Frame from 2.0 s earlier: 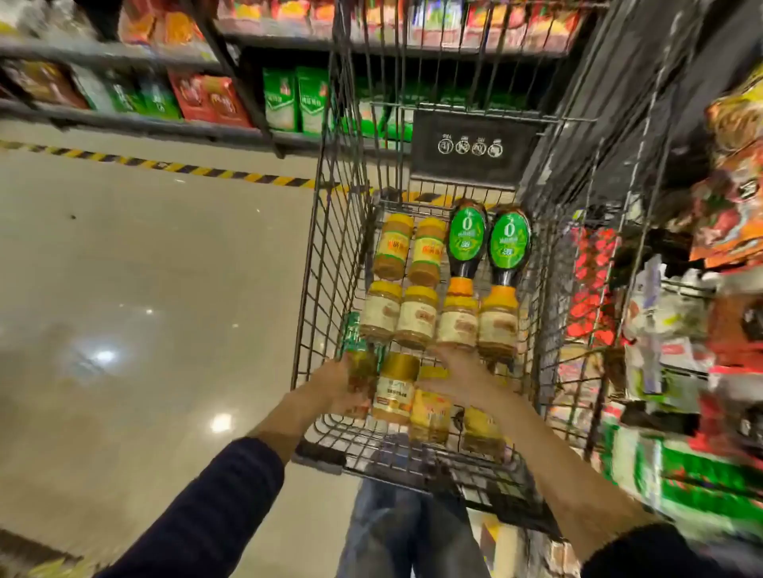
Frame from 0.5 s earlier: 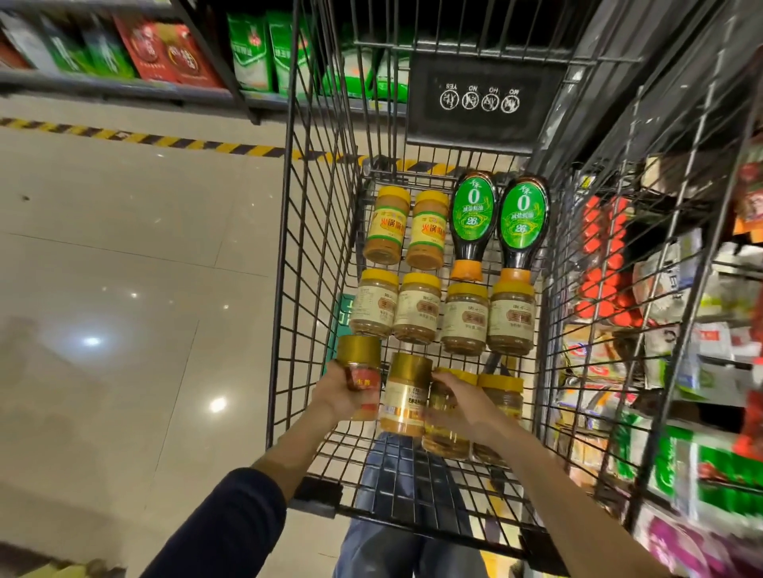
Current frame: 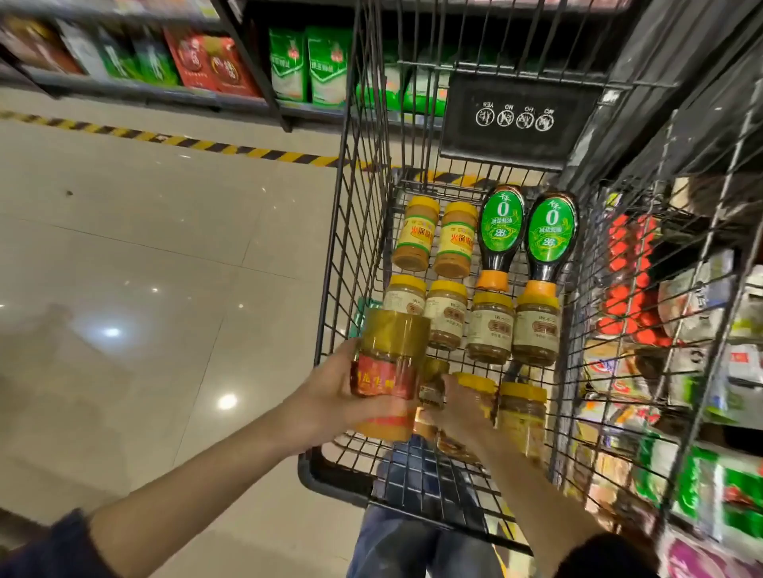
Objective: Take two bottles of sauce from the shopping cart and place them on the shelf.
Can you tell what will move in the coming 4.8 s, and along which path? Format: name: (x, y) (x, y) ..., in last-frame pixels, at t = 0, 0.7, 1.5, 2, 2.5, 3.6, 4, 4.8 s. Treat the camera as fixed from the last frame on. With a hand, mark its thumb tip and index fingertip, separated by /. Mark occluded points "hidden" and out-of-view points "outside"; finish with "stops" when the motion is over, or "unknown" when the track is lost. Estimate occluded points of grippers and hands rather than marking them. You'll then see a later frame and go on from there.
gold-lidded jar with red label: (387, 374) (347, 305) (367, 240) hidden hidden hidden hidden hidden
gold-lidded jar with cream label: (429, 396) (402, 392) (499, 286) hidden hidden hidden hidden hidden
left hand: (405, 405)/(403, 345) (376, 339)/(364, 271) (409, 303)/(371, 185) unknown
right hand: (424, 414)/(437, 382) (382, 412)/(418, 378) (474, 331)/(506, 264) unknown

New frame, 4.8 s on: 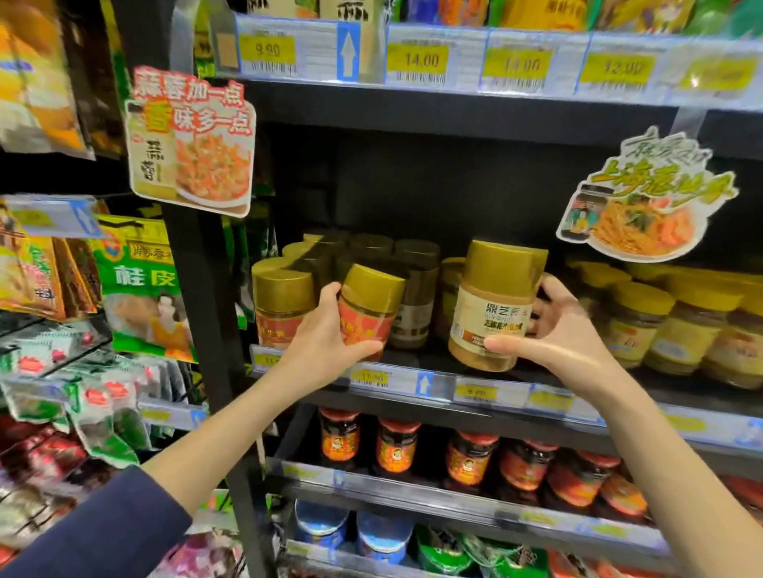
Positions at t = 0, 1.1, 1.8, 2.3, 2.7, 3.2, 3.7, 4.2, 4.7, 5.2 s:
gold-lidded jar with red label: (367, 311) (358, 322) (359, 323) (359, 324) (359, 323) (357, 322) (350, 332) (350, 332) hidden hidden
gold-lidded jar with cream label: (496, 306) (466, 308) (431, 316) (414, 324) (415, 323) (414, 325) (421, 339) (421, 339) hidden hidden
left hand: (383, 342)/(345, 277) (381, 322)/(331, 250) (385, 288)/(350, 254) (385, 289)/(350, 255) (384, 288)/(352, 255) (380, 313)/(349, 244) (377, 517)/(361, 398) outside outside outside
right hand: (488, 347)/(500, 277) (458, 350)/(470, 282) (415, 342)/(442, 282) (398, 359)/(407, 303) (397, 361)/(411, 302) (414, 327)/(440, 287) (481, 497)/(485, 378) outside/(285, 530) outside outside

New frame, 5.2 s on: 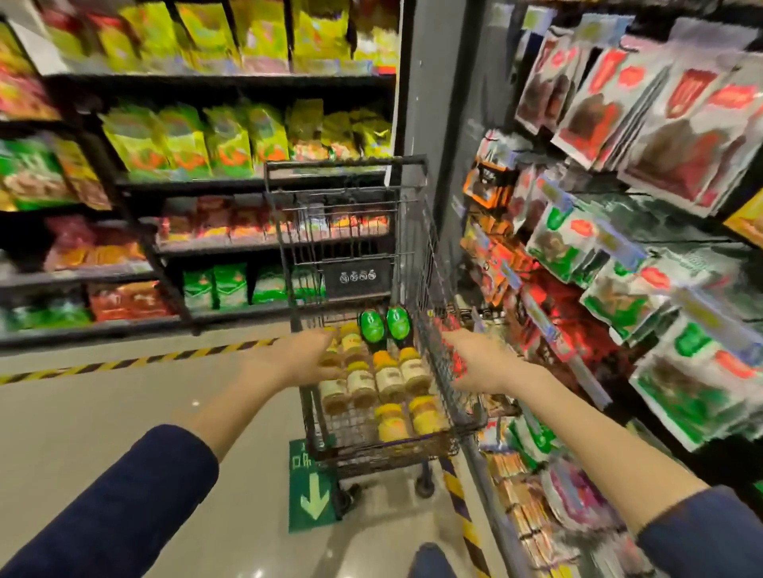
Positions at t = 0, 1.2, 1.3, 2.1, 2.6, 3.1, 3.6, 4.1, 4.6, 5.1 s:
yellow-lidded jar with yellow label: (391, 425) (394, 429) (392, 441) (383, 405) (372, 396) (368, 392) (370, 344) (426, 236) (530, 189) outside
yellow-lidded jar with yellow label: (428, 420) (428, 420) (426, 423) (430, 438) (426, 446) (416, 428) (411, 359) (473, 249) (630, 225) outside
left hand: (348, 369)/(338, 331) (410, 435)/(382, 429) (414, 444)/(385, 451) (394, 416)/(387, 407) (388, 400)/(373, 399) (382, 396)/(366, 394) (385, 355)/(364, 343) (442, 259)/(421, 226) (544, 231)/(528, 173) outside
right hand: (449, 383)/(442, 328) (423, 404)/(421, 383) (424, 411)/(419, 389) (423, 427)/(429, 415) (416, 448)/(425, 441) (407, 426)/(413, 420) (412, 365)/(415, 352) (481, 269)/(481, 242) (597, 256)/(645, 208) unknown

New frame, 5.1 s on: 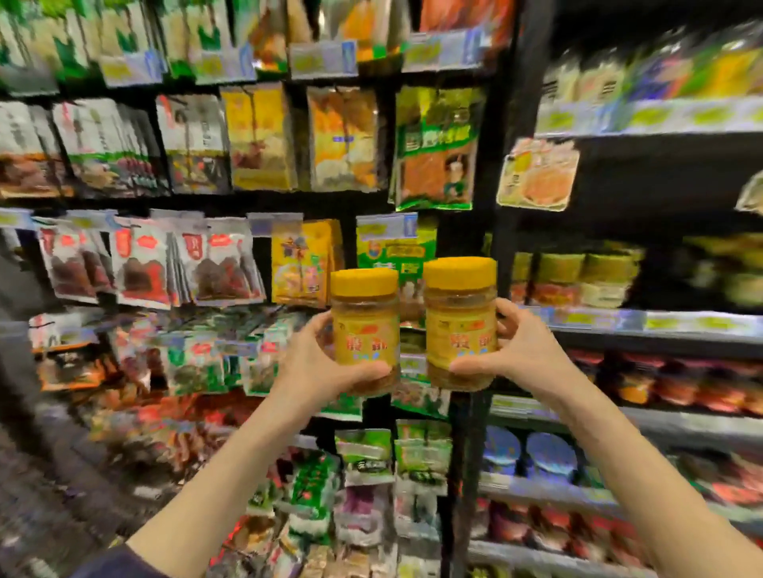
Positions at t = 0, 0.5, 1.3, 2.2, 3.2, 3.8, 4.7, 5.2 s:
yellow-lidded jar with yellow label: (366, 331) (681, 341) (732, 317) (659, 291) (656, 299) (735, 278) outside (744, 273)
yellow-lidded jar with yellow label: (460, 323) outside outside (681, 267) (649, 281) (652, 280) (658, 278) (658, 278)
left hand: (403, 370)/(357, 315) (701, 391)/(633, 317) (762, 359)/(673, 301) (692, 326)/(608, 284) (680, 332)/(615, 295) (756, 311)/(680, 271) outside/(720, 270) (681, 340)/(641, 312)
right hand: (455, 371)/(466, 313) outside outside (668, 294)/(675, 256) (646, 310)/(635, 273) outside/(719, 233) outside (725, 269)/(721, 241)

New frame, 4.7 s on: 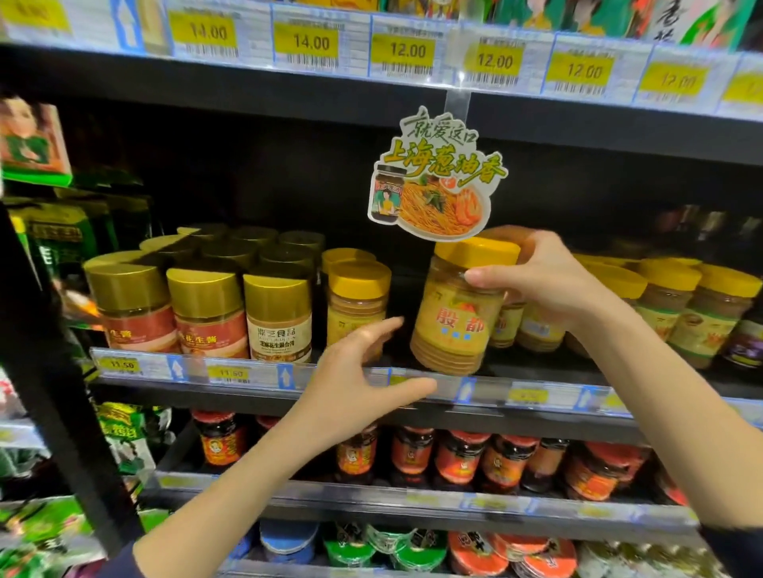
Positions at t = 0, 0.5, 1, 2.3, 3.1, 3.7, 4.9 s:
yellow-lidded jar with yellow label: (461, 306) (439, 315) (431, 319) (424, 312) stops
left hand: (439, 387)/(407, 310) (340, 416)/(327, 361) (337, 419)/(328, 361) (216, 490)/(237, 399) outside outside outside
right hand: (465, 277)/(462, 244) (433, 304)/(437, 263) (432, 309)/(423, 269) (390, 432)/(402, 349) outside outside outside

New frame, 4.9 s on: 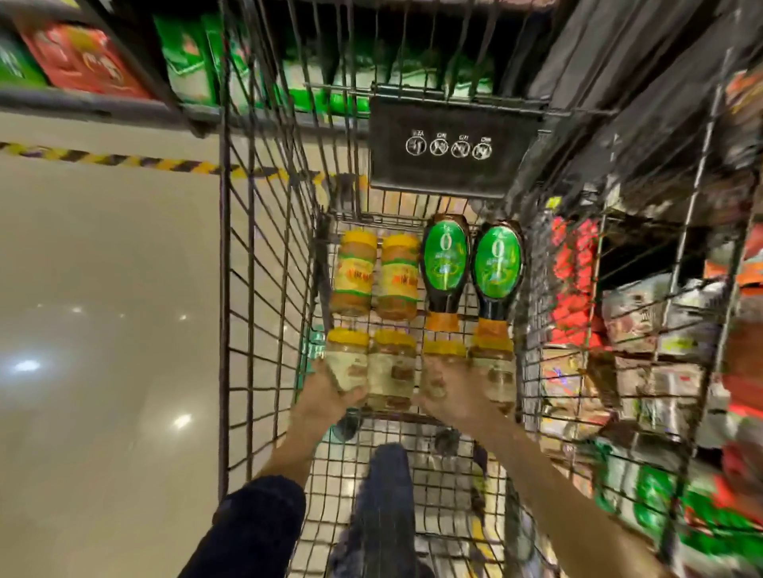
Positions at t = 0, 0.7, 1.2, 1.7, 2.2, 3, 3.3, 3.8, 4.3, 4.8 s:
sesame paste jar with pale label: (346, 365) (338, 371) (327, 361) (330, 366) (346, 404) hidden hidden hidden hidden hidden
sesame paste jar with pale label: (392, 371) (391, 370) (389, 371) (383, 367) (424, 361) hidden hidden hidden hidden hidden
left hand: (364, 392)/(337, 364) (372, 394)/(344, 374) (365, 383)/(338, 359) (364, 391)/(335, 357) (389, 454)/(334, 387) unknown
right hand: (410, 394)/(421, 361) (392, 394)/(399, 364) (368, 377)/(398, 365) (364, 384)/(374, 372) (411, 407)/(426, 375) unknown

